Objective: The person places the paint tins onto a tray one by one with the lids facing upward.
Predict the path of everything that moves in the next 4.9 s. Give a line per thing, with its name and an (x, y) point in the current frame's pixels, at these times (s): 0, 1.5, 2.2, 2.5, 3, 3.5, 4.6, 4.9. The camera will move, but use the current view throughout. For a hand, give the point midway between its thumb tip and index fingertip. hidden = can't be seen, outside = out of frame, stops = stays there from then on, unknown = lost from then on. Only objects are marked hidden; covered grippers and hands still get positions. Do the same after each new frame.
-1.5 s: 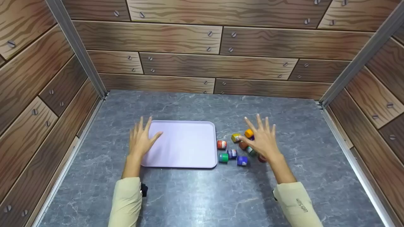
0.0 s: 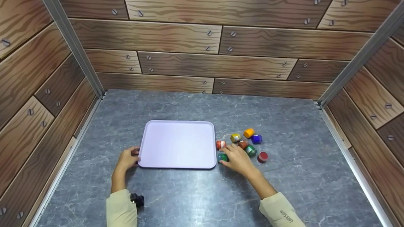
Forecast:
bright green paint tin: (223, 158) (221, 152) (214, 147) (211, 145) (207, 140) (202, 138) (198, 140) (198, 139)
right hand: (225, 158) (225, 154) (219, 150) (216, 147) (213, 143) (208, 142) (204, 143) (205, 143)

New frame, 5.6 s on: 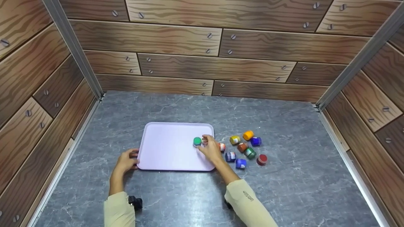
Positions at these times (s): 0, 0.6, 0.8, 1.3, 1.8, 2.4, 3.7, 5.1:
red-orange paint tin: (222, 147) (222, 147) (222, 147) (220, 147) (219, 147) (219, 146) (218, 144) (207, 148)
right hand: (206, 144) (215, 142) (220, 142) (226, 147) (226, 149) (227, 149) (224, 147) (214, 151)

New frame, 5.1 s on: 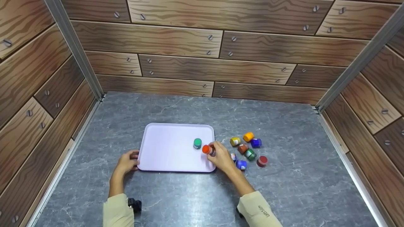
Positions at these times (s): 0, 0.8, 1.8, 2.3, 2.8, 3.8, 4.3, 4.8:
red-orange paint tin: (208, 149) (198, 149) (188, 148) (184, 145) (182, 143) stops
right hand: (214, 153) (205, 152) (194, 150) (191, 148) (189, 147) (189, 145) (194, 144) (216, 150)

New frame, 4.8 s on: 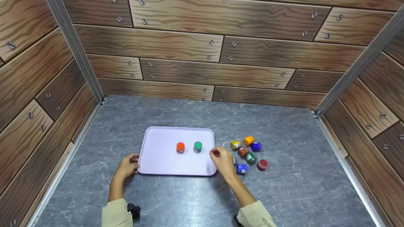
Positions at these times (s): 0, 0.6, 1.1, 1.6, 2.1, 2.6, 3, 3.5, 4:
blue paint tin: (241, 169) (241, 169) (241, 168) (241, 168) (241, 168) (242, 169) (241, 167) (238, 165) (233, 164)
right hand: (216, 154) (238, 164) (245, 167) (245, 170) (246, 169) (247, 170) (246, 168) (243, 166) (238, 165)

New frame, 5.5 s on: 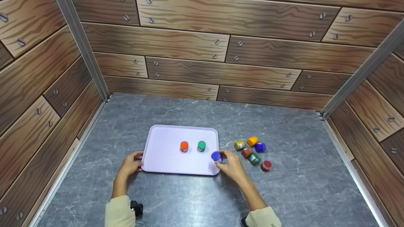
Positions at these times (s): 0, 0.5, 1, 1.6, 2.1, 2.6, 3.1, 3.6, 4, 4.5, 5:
blue paint tin: (217, 156) (213, 154) (209, 152) (207, 154) stops
right hand: (222, 159) (219, 156) (215, 155) (213, 157) (214, 158) (218, 156) (230, 157) (239, 162) stops

